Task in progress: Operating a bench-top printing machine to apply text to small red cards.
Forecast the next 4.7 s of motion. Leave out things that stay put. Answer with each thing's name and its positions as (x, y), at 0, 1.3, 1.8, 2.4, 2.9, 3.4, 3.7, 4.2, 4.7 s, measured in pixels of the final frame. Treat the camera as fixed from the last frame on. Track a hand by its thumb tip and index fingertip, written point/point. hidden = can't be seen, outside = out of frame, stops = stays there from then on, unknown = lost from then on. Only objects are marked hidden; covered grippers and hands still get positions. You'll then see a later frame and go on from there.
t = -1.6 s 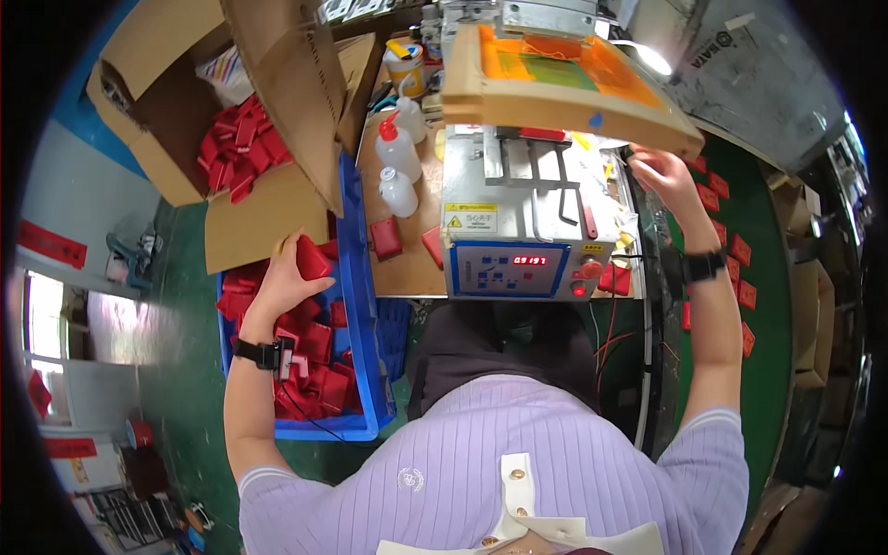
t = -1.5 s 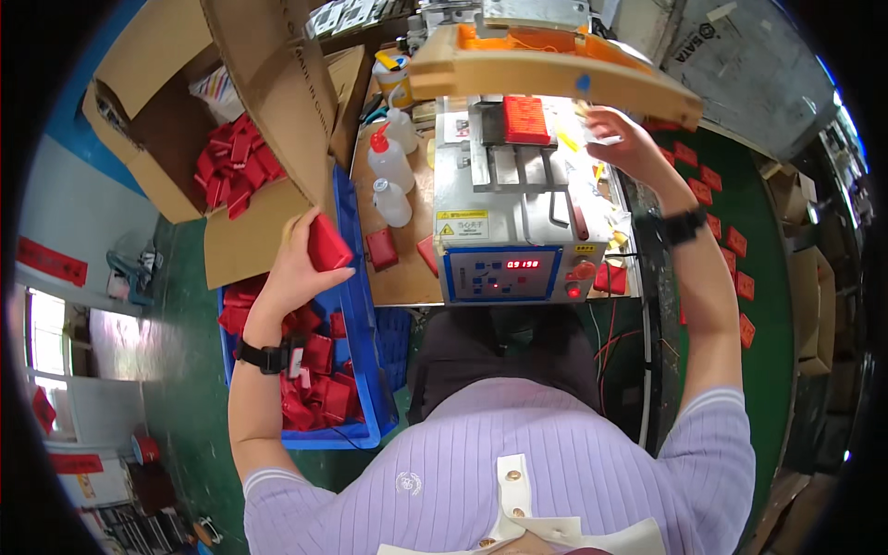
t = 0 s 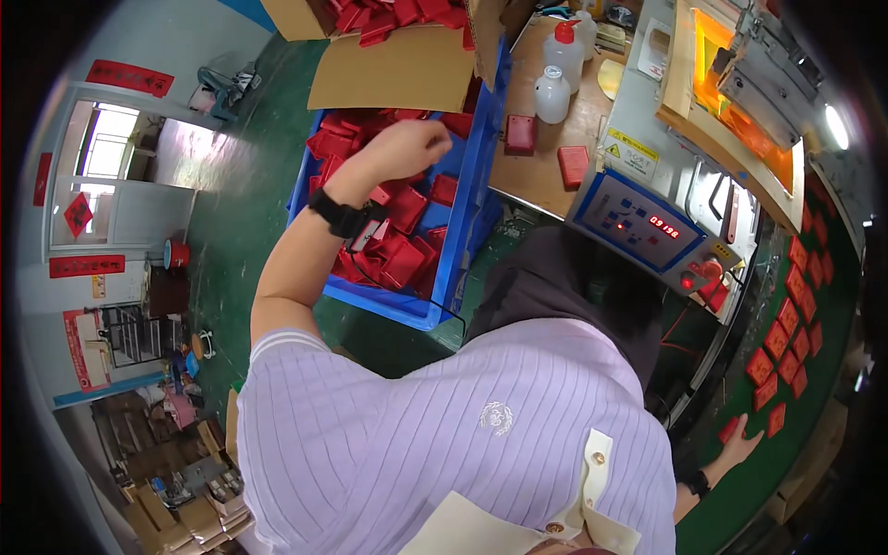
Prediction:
small red card box: (730, 430) hidden hidden (750, 422) stops
small red card box: hidden (803, 137) (846, 281) (774, 435) (782, 409) (764, 441) (751, 461) stops
small red card box: hidden (693, 88) (730, 107) hidden hidden (735, 101) (752, 110) (803, 382) (798, 430)
small red card box: hidden hidden hidden hidden hidden hidden hidden (397, 134) (688, 92)
left hand: (450, 144)/(441, 147) (685, 53)/(687, 42) (742, 94)/(737, 73) (626, 282)/(666, 247) (440, 218)/(443, 202) (437, 217)/(439, 210) (437, 189)/(448, 185) (387, 129)/(388, 118) (696, 59)/(699, 61)
right hand: (746, 416)/(764, 432) (760, 142)/(773, 103) (806, 290)/(838, 255) (764, 432)/(778, 436) (786, 409)/(800, 416) (782, 198)/(801, 162) (736, 137)/(744, 71) (779, 367)/(803, 374) (772, 334)/(780, 331)

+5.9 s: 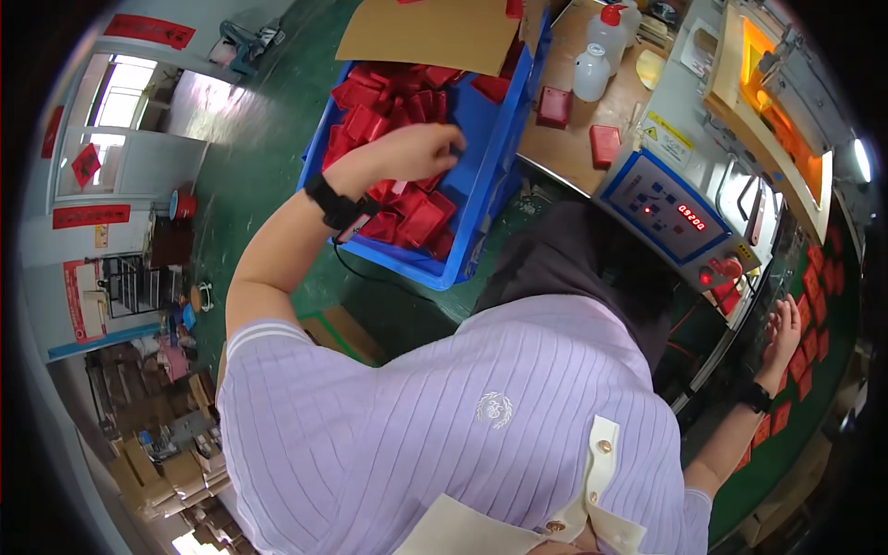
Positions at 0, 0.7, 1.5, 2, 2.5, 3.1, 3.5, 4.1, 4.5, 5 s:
small red card box: hidden (768, 110) (769, 354) (764, 433) (779, 423) stops
small red card box: hidden (437, 140) (504, 38) (745, 96) (775, 128) hidden hidden (770, 109) (792, 131) (828, 335)
small red card box: hidden hidden hidden hidden hidden hidden hidden (448, 101) (711, 88) (752, 109)
left hand: (462, 160)/(462, 150) (443, 166)/(443, 135) (501, 45)/(501, 24) (751, 64)/(755, 59) (777, 139)/(778, 113) (497, 135)/(485, 142) (458, 229)/(473, 190) (466, 110)/(467, 95) (726, 61)/(729, 54) (779, 113)/(772, 89)
right hand: (787, 305)/(788, 296) (800, 194)/(817, 167) (747, 343)/(774, 348) (744, 410)/(762, 424) (769, 393)/(783, 398) (802, 325)/(805, 318) (804, 302)/(808, 292) (783, 161)/(800, 125) (786, 157)/(806, 121) (807, 346)/(840, 330)

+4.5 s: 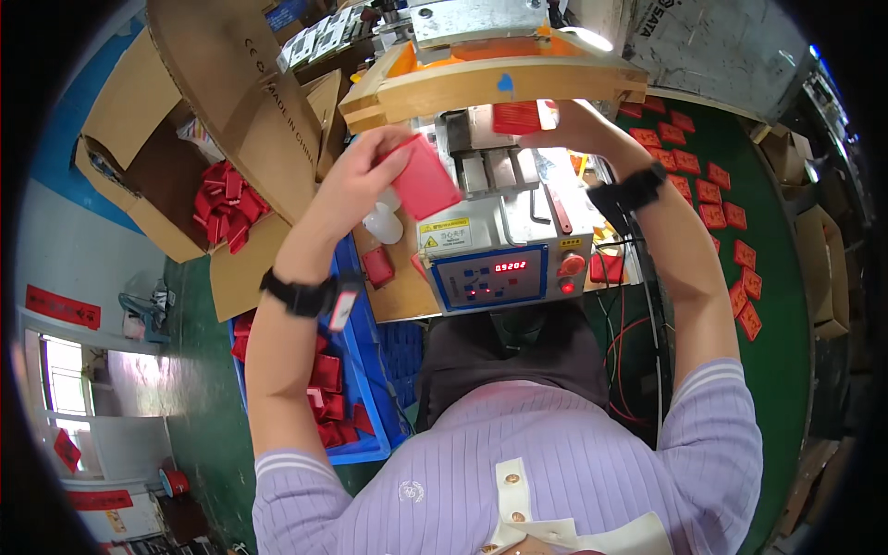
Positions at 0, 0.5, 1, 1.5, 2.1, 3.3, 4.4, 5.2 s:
small red card box: (516, 118) (695, 199) (714, 322) hidden hidden (742, 332) stops
small red card box: (426, 178) (490, 133) hidden hidden (489, 122) (712, 320) stops
small red card box: hidden hidden hidden hidden hidden (378, 232) (490, 129) hidden
left hand: (406, 157)/(411, 141) (502, 114)/(491, 97) (406, 300)/(402, 313) (365, 412)/(365, 395) (351, 413)/(353, 400) (331, 218)/(384, 185) (518, 211)/(521, 169) (340, 363)/(330, 353)
right hand: (527, 144)/(521, 94) (686, 230)/(704, 178) (705, 328)/(729, 312) (710, 256)/(726, 234) (548, 155)/(547, 103) (700, 316)/(729, 308) (665, 271)/(668, 260) (679, 255)/(679, 245)

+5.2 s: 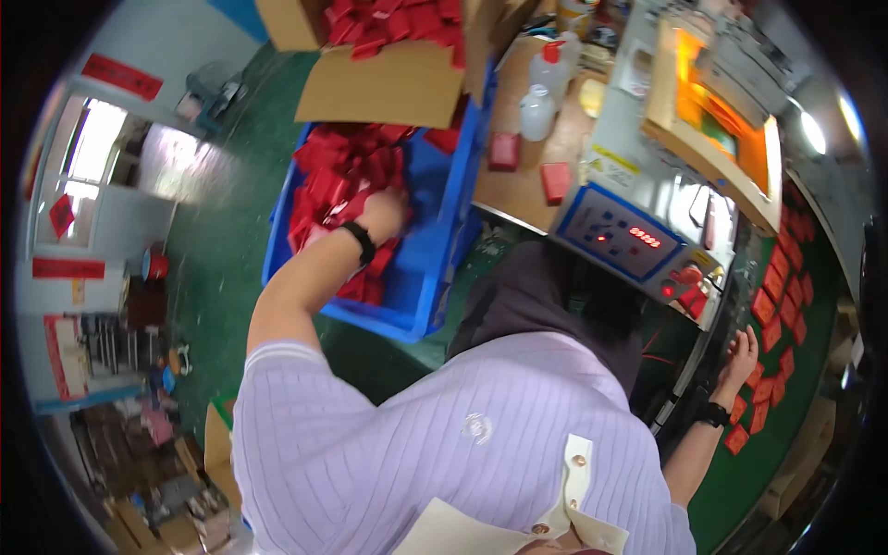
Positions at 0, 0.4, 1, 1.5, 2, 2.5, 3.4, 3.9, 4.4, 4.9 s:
small red card box: hidden hidden (726, 117) (820, 245) (776, 417) (768, 427) (754, 445) stops
small red card box: hidden (405, 178) (688, 100) (732, 128) hidden hidden (747, 121) (822, 236) (762, 356) (744, 431)
small red card box: hidden hidden hidden hidden hidden hidden (641, 95) (723, 122) hidden hidden
left hand: (400, 224)/(394, 208) (407, 185)/(405, 173) (642, 64)/(648, 63) (710, 107)/(705, 91) (627, 226)/(607, 239) (337, 157)/(324, 167) (591, 56)/(603, 51) (705, 96)/(707, 85) (647, 239)/(638, 246) (346, 159)/(324, 164)
right hand: (744, 332)/(747, 324) (767, 278)/(769, 266) (705, 140)/(715, 93) (788, 263)/(814, 232) (768, 413)/(778, 407) (779, 398)/(785, 402) (706, 136)/(712, 95) (774, 251)/(803, 208) (739, 370)/(768, 362) (742, 396)/(764, 397)

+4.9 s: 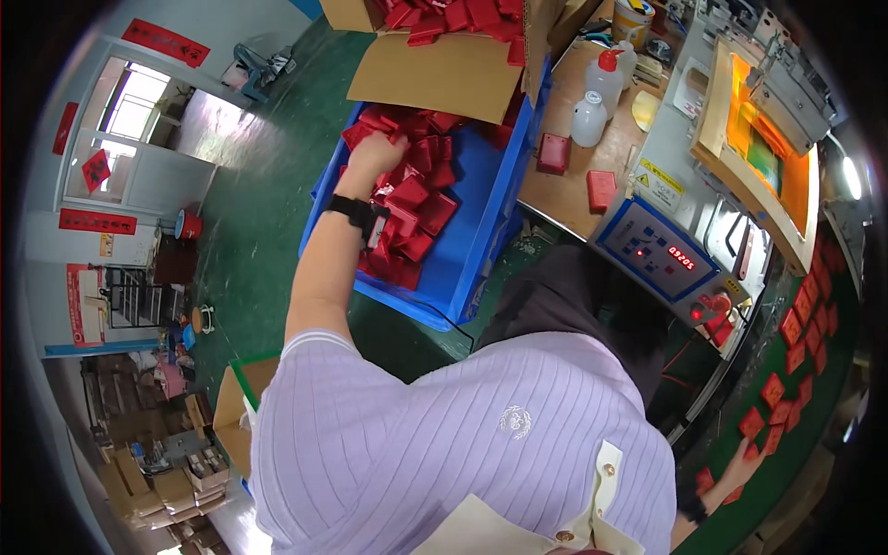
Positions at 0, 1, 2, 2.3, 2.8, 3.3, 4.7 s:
small red card box: hidden (860, 246) (800, 485) stops
small red card box: hidden hidden (762, 155) (758, 155) hidden hidden (794, 395)
left hand: (404, 139)/(382, 140) (381, 180)/(369, 152) (762, 122)/(757, 116) (767, 143)/(759, 123) (682, 272)/(654, 273) (406, 150)/(389, 129) (545, 92)/(550, 83)
right hand: (750, 439)/(770, 445) (753, 164)/(767, 108) (761, 400)/(782, 404) (760, 401)/(779, 400) (771, 371)/(784, 362) (790, 319)/(796, 306) (775, 393)/(806, 397)

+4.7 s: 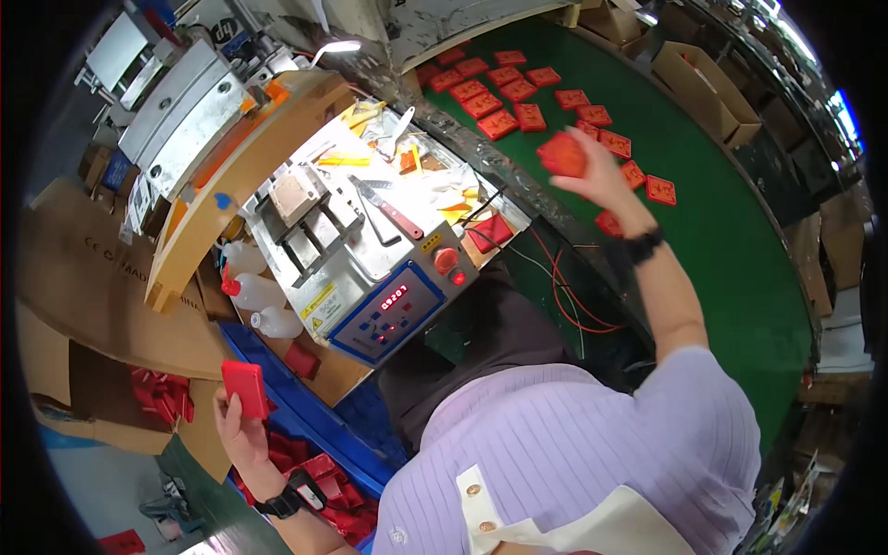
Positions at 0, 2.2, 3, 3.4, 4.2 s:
small red card box: (562, 155) (669, 217) stops
small red card box: (246, 390) (273, 220) (310, 188) stops
left hand: (231, 398)/(226, 386) (253, 198)/(252, 196) (296, 169)/(279, 162) (330, 194)/(305, 164) (327, 208)/(297, 168)
right hand: (557, 183)/(571, 131) (510, 177)/(507, 171) stops

